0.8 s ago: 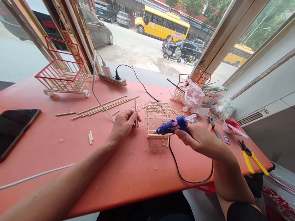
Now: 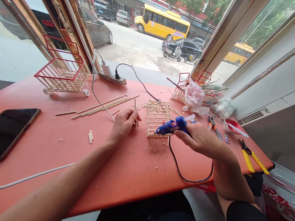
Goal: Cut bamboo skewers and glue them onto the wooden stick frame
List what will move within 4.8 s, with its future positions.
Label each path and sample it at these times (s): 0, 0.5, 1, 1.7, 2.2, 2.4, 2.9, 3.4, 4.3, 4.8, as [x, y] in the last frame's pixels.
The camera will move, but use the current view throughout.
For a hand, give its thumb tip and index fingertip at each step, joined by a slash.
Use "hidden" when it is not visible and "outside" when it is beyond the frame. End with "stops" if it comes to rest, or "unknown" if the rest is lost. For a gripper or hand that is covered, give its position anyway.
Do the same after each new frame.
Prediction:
blue hot glue gun: [175, 126] [175, 126] [175, 126] [175, 126] [181, 118] [199, 108] [232, 135] [216, 137] stops
cut bamboo skewer: [136, 115] [136, 115] [136, 115] [136, 115] [136, 115] [136, 115] [136, 115] [133, 113] [148, 128] [150, 128]
left hand: [140, 112]/[140, 120] [139, 112]/[140, 120] [140, 112]/[139, 120] [139, 112]/[139, 120] [140, 113]/[140, 120] [141, 113]/[140, 120] [140, 114]/[140, 120] [137, 112]/[137, 117] [153, 121]/[152, 127] [156, 126]/[156, 133]
right hand: [173, 130]/[176, 137] [172, 129]/[175, 136] [173, 130]/[174, 136] [173, 130]/[174, 136] [185, 124]/[185, 139] [199, 120]/[186, 118] [229, 138]/[229, 139] [215, 140]/[223, 141] [146, 151]/[147, 96] [149, 153]/[148, 103]

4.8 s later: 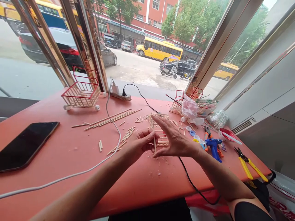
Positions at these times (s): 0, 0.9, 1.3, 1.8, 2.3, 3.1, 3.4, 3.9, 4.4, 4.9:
cut bamboo skewer: [153, 135] [152, 129] stops
left hand: [158, 133]/[158, 139] [151, 125]/[151, 132] [146, 128]/[147, 126] [147, 128]/[148, 127] [149, 129]/[149, 127] [149, 128]/[149, 129] [149, 128]/[149, 129] [149, 129]/[149, 129] [147, 128]/[147, 124] [146, 126]/[147, 120]
right hand: [152, 158]/[152, 115] [157, 146]/[158, 108] [156, 145]/[154, 110] [155, 146]/[153, 111] [154, 146]/[152, 110] [154, 146]/[151, 112] [154, 146]/[150, 113] [160, 133]/[158, 111] [154, 159]/[153, 132] [153, 158]/[152, 133]

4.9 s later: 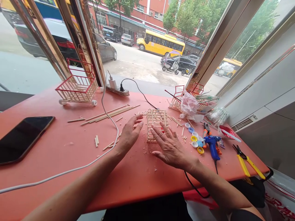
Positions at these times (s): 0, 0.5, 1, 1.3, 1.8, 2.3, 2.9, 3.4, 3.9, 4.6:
left hand: [144, 122]/[144, 115] [151, 113]/[145, 104] [152, 110]/[147, 106] [152, 109]/[148, 105] [157, 112]/[149, 105] [156, 113]/[152, 107] [156, 113]/[156, 111] [158, 113]/[155, 112] unknown
right hand: [150, 154]/[150, 129] [157, 144]/[158, 124] [155, 149]/[155, 131] [155, 149]/[156, 132] [157, 149]/[155, 136] [155, 151]/[153, 137] [155, 152]/[153, 135] [153, 153]/[152, 136] unknown

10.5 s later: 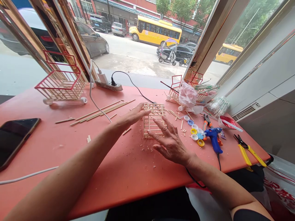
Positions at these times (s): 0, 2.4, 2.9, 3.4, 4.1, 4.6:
right hand: [152, 147]/[148, 133] [154, 143]/[148, 134] [153, 142]/[149, 133] [174, 121]/[170, 109] [175, 114]/[170, 108] [182, 112]/[175, 108]

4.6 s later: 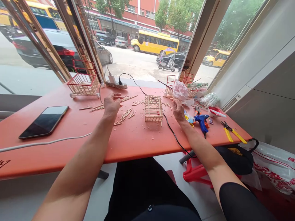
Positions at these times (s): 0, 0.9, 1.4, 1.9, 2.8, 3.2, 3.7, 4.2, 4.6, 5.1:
short bamboo skewer piece: hidden hidden [138, 110] [155, 114] [156, 116] [156, 116] [156, 116] [162, 108] [162, 113] [141, 129]
left hand: [121, 100]/[122, 95] [129, 117]/[130, 118] [139, 110]/[139, 111] [152, 113]/[154, 116] [152, 114]/[152, 117] [152, 115]/[153, 118] [151, 114]/[153, 118] [161, 108]/[159, 111] [151, 98]/[151, 101] [118, 103]/[118, 103]
right hand: [174, 100]/[169, 100] [167, 103]/[161, 100] [167, 103]/[161, 100] [167, 103]/[163, 100] [164, 105]/[161, 101] [164, 105]/[160, 101] [163, 105]/[159, 102] [163, 106]/[163, 109] [161, 109]/[164, 113] [145, 131]/[140, 129]

